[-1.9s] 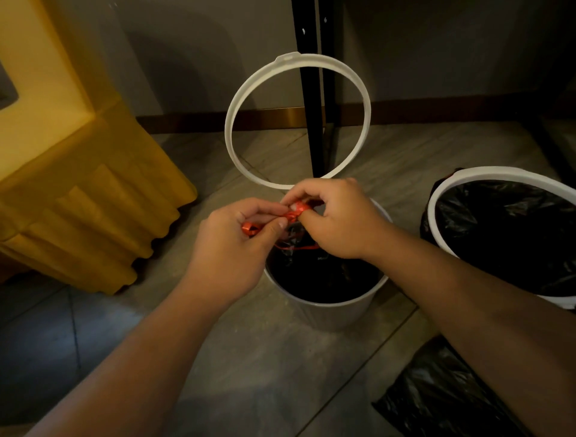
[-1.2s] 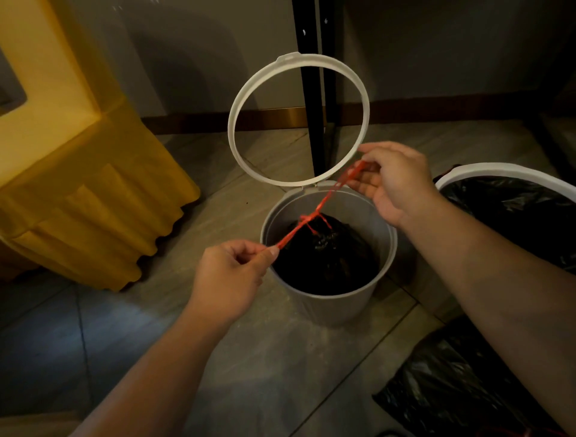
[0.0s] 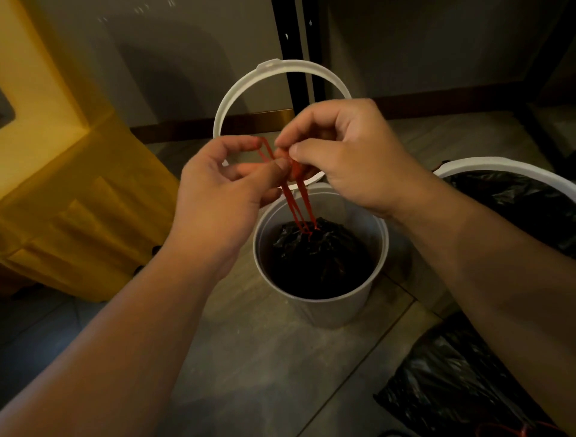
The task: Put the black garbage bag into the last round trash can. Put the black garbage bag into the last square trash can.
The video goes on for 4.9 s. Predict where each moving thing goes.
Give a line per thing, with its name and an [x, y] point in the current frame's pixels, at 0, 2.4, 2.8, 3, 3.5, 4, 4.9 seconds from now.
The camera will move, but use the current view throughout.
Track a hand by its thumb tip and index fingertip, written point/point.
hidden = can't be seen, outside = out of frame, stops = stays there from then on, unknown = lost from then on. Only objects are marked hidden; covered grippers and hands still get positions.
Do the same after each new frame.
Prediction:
filled black garbage bag with red drawstring: [320, 259] [257, 433] hidden hidden hidden hidden outside
empty black garbage bag: hidden outside outside outside outside outside [345, 31]
left hand: [279, 163]/[264, 145] [243, 313]/[250, 313] [273, 276]/[271, 272] [316, 199]/[309, 188] outside outside [227, 78]/[243, 96]
right hand: [294, 148]/[280, 147] [385, 242]/[373, 243] unknown

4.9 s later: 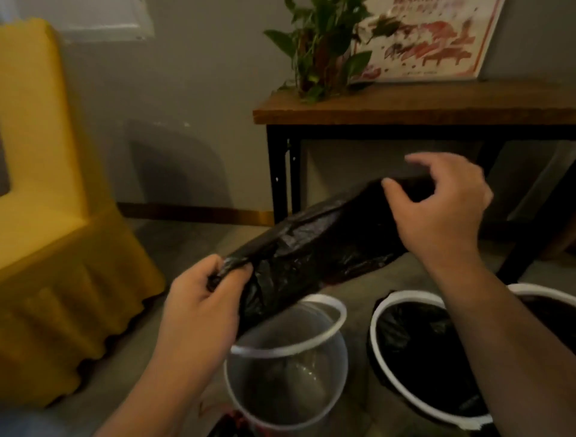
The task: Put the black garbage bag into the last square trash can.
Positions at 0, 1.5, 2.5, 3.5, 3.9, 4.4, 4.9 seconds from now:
empty black garbage bag: [320, 248] outside outside [211, 378] [199, 383] [210, 367] [236, 355]
left hand: [241, 264]/[250, 276] [236, 342]/[241, 343] [108, 390]/[114, 398] [69, 330]/[83, 289] [49, 392]/[49, 338] [27, 389]/[36, 376] [111, 364]/[130, 354]
right hand: [389, 184]/[413, 165] [241, 299]/[257, 309] [279, 308]/[257, 308] [327, 283]/[299, 275] [319, 312]/[303, 290] [334, 296]/[325, 276] [331, 285]/[321, 284]

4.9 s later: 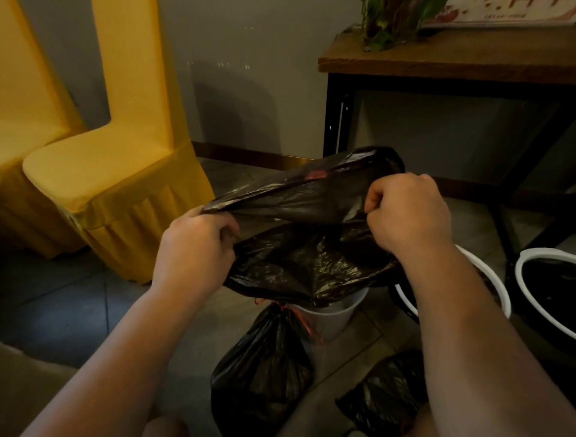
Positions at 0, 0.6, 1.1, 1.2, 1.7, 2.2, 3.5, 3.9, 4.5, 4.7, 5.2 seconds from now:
empty black garbage bag: [306, 234] [286, 248] [284, 247] [284, 255] [289, 252] [287, 269] [314, 306] [323, 275] [320, 291] [322, 284] [323, 290]
left hand: [229, 231]/[239, 228] [218, 259]/[202, 228] [196, 247]/[194, 234] [202, 256]/[199, 231] [218, 251]/[210, 245] [204, 271]/[205, 263] [288, 312]/[293, 277] [312, 268]/[313, 255] [313, 270]/[312, 272] [307, 261]/[305, 257] [307, 270]/[304, 271]
right hand: [372, 204]/[365, 203] [345, 235]/[354, 230] [360, 221]/[340, 203] [359, 223]/[346, 193] [354, 225]/[353, 219] [364, 247]/[362, 232] [339, 295]/[340, 284] [340, 272]/[338, 262] [336, 285]/[330, 278] [349, 273]/[342, 272] [352, 269]/[346, 261]

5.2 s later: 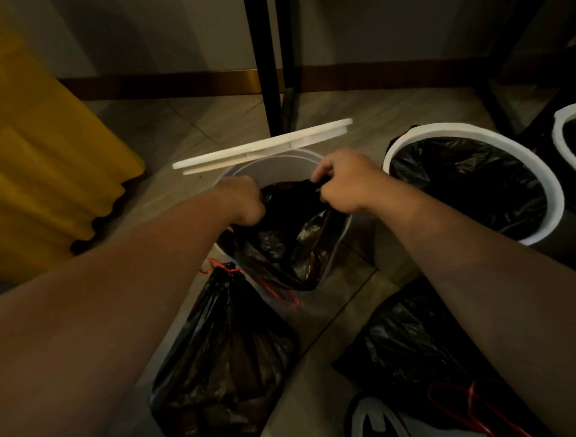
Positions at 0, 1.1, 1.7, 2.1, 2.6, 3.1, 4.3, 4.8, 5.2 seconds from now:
empty black garbage bag: [286, 232] [277, 209] [278, 204] [278, 206] [275, 216] [275, 220] [276, 209] [281, 212] [282, 214]
left hand: [256, 209]/[254, 212] [230, 264]/[193, 199] [229, 231]/[229, 211] [218, 254]/[208, 228] [230, 268]/[209, 228] [216, 194]/[221, 179] [213, 163]/[239, 158] [234, 163]/[249, 168] [231, 165]/[250, 166]
right hand: [322, 191]/[311, 182] [347, 231]/[368, 180] [334, 203]/[342, 179] [354, 218]/[364, 189] [346, 227]/[345, 213] [311, 174]/[308, 160] [300, 143]/[297, 141] [304, 156]/[296, 159] [295, 146]/[292, 152]

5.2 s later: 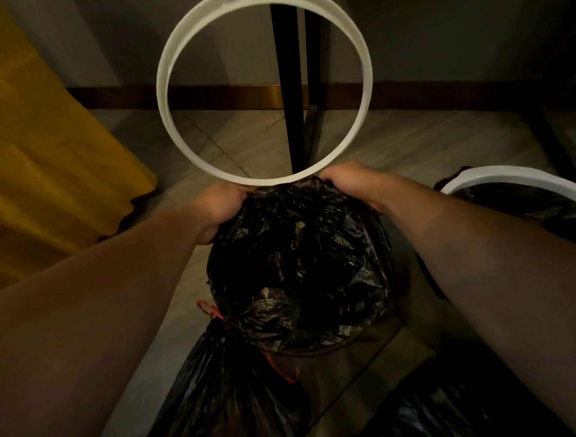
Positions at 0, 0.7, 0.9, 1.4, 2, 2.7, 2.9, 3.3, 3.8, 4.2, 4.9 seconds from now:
empty black garbage bag: [300, 263] [301, 269] [299, 268] [302, 263] [296, 282] [290, 298] [289, 287] [287, 288] [287, 288] [287, 288] [316, 253]
white hinged ring lid of round trash can: [265, 88] [265, 88] [265, 88] [265, 88] [265, 88] [276, 225] [288, 268] [293, 287] [293, 291] [297, 289] [291, 293]
left hand: [245, 199]/[266, 202] [231, 216]/[257, 212] [211, 220]/[223, 212] [210, 267]/[211, 248] [204, 268]/[201, 248] [212, 318]/[209, 303] [200, 313]/[213, 302] [217, 314]/[215, 305] [218, 319]/[214, 298] [212, 289]/[199, 257] [216, 293]/[196, 259]
right hand: [320, 180]/[315, 187] [323, 192]/[323, 197] [338, 173]/[348, 179] [383, 210]/[375, 218] [366, 267]/[357, 270] [360, 280]/[350, 233] [331, 343]/[315, 315] [326, 370]/[312, 354] [324, 372]/[312, 362] [289, 333]/[287, 295] [295, 318]/[294, 306]

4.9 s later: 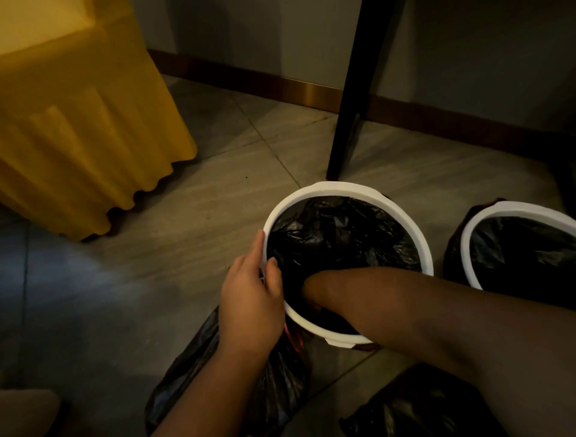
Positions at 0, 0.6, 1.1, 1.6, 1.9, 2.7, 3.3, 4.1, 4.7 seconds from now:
filled black garbage bag with red drawstring: [261, 387] [261, 387] [261, 387] [261, 387] [261, 387] [261, 387] [247, 397] [196, 376] [201, 389]
empty black garbage bag: [342, 248] [340, 268] [343, 267] [331, 259] [334, 265] [351, 243] stops
left hand: [271, 256]/[256, 224] [264, 243]/[260, 222] [268, 243]/[267, 222] [269, 247]/[275, 245] [269, 248]/[273, 244] [224, 253]/[232, 262] [263, 300]/[258, 284] [214, 404]/[223, 368] [118, 429]/[135, 384]
right hand: [313, 300]/[311, 291] [307, 256]/[299, 248] [304, 264]/[303, 265] [356, 268]/[353, 262] [339, 274]/[338, 269] [338, 270]/[327, 273] [331, 291]/[322, 294] [264, 431]/[256, 355] outside

